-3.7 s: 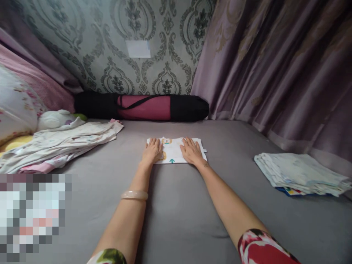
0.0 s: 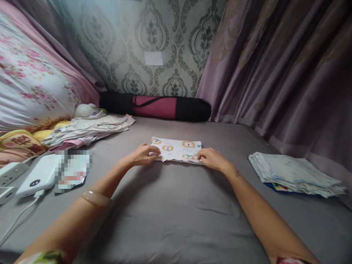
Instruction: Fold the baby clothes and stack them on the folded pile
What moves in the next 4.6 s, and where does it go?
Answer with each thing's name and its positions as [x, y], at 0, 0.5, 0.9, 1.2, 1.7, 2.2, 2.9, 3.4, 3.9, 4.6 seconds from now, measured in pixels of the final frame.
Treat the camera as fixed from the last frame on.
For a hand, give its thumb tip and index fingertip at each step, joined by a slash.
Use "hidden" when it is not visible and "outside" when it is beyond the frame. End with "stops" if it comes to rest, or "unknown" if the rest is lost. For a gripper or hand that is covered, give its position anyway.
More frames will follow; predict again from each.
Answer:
left hand: [157, 155]/[162, 155] [175, 151]/[176, 146] [176, 147]/[175, 143] [171, 146]/[167, 142] unknown
right hand: [203, 158]/[196, 160] [177, 151]/[176, 143] [180, 148]/[179, 142] [183, 147]/[186, 142] [188, 145]/[192, 141] [189, 146]/[194, 142] [187, 148]/[189, 143] [184, 147]/[187, 142] [176, 147]/[179, 142] [164, 147]/[168, 142]

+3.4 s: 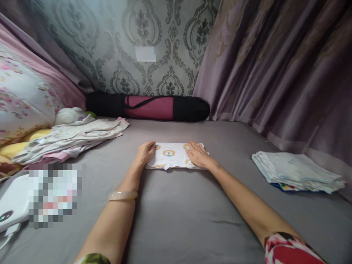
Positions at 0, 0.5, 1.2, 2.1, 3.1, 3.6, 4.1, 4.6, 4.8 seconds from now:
left hand: [154, 145]/[157, 143] [151, 145]/[156, 142] [144, 145]/[150, 140] [142, 144]/[148, 138] [172, 152]/[173, 147] [171, 152]/[169, 146] [167, 150]/[163, 147] [160, 148]/[156, 144] [166, 149]/[163, 143]
right hand: [187, 151]/[188, 145] [178, 152]/[179, 145] [165, 153]/[168, 146] [146, 152]/[150, 144] [173, 153]/[173, 146] [179, 153]/[180, 146] [186, 151]/[187, 145] [192, 147]/[194, 143] [189, 149]/[191, 143]

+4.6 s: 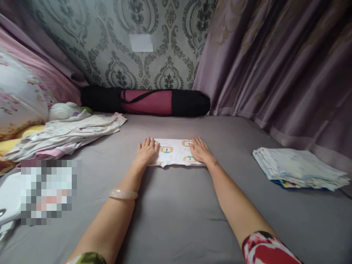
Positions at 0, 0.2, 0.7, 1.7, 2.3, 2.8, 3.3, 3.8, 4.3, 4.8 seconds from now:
white baby garment with lion print: [175, 152] [175, 152] [175, 152] [176, 152] [175, 153] [178, 150] [246, 152] [306, 161] [303, 159] [287, 162]
left hand: [158, 144]/[154, 140] [164, 145]/[160, 139] [174, 151]/[169, 144] [152, 149]/[147, 151] [158, 149]/[151, 149] [167, 137]/[163, 136] [233, 135]/[231, 134] [301, 145]/[291, 145] [298, 151]/[284, 150] [273, 159]/[268, 160]
right hand: [191, 144]/[193, 139] [188, 145]/[190, 139] [177, 151]/[180, 143] [203, 149]/[205, 153] [197, 151]/[199, 152] [204, 151]/[203, 149] [280, 148]/[281, 147] [344, 152]/[346, 152] [347, 152]/[351, 150] [341, 163]/[336, 158]

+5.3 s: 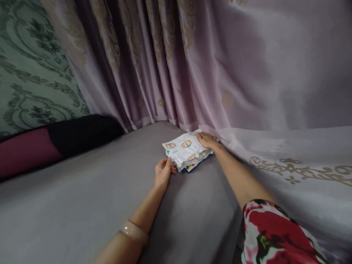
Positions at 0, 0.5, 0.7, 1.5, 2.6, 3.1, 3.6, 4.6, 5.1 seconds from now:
left hand: [172, 155]/[172, 161] [171, 156]/[172, 160] [171, 157]/[171, 161] [36, 219]/[43, 217] unknown
right hand: [198, 134]/[197, 133] [191, 134]/[190, 134] [170, 145]/[169, 141] unknown

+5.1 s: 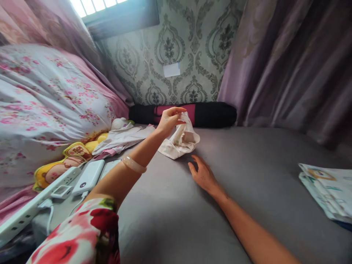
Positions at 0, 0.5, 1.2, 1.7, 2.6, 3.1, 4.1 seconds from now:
pale pink long-sleeved baby shirt: [180, 139] [200, 141] [221, 158] [216, 166] [215, 170] [203, 158] [205, 141]
left hand: [183, 114]/[186, 112] [201, 121]/[208, 111] [184, 127]/[185, 132] [195, 145]/[191, 149] [201, 150]/[194, 157] [182, 138]/[175, 142] unknown
right hand: [191, 163]/[190, 156] [214, 147]/[211, 149] [244, 136]/[241, 138] [237, 148]/[236, 151] [228, 157]/[230, 162] [223, 141]/[221, 143] [235, 103]/[236, 108]

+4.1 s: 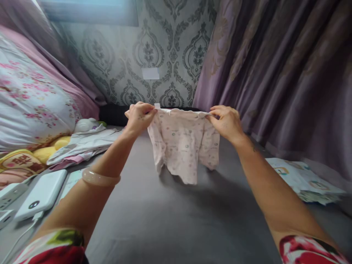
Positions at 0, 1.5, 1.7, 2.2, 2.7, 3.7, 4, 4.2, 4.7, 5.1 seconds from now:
pale pink long-sleeved baby shirt: [183, 143] [181, 144] [181, 134] [182, 145] [181, 144] [177, 185] [178, 192] [177, 189] [175, 177] [176, 173]
right hand: [205, 113]/[206, 116] [205, 126]/[203, 128] [206, 128]/[203, 129] [205, 118]/[205, 122] [204, 116]/[203, 119] [200, 138]/[201, 141] [194, 152]/[194, 155] [192, 152]/[193, 154] [189, 147]/[190, 149] [189, 145]/[190, 146]

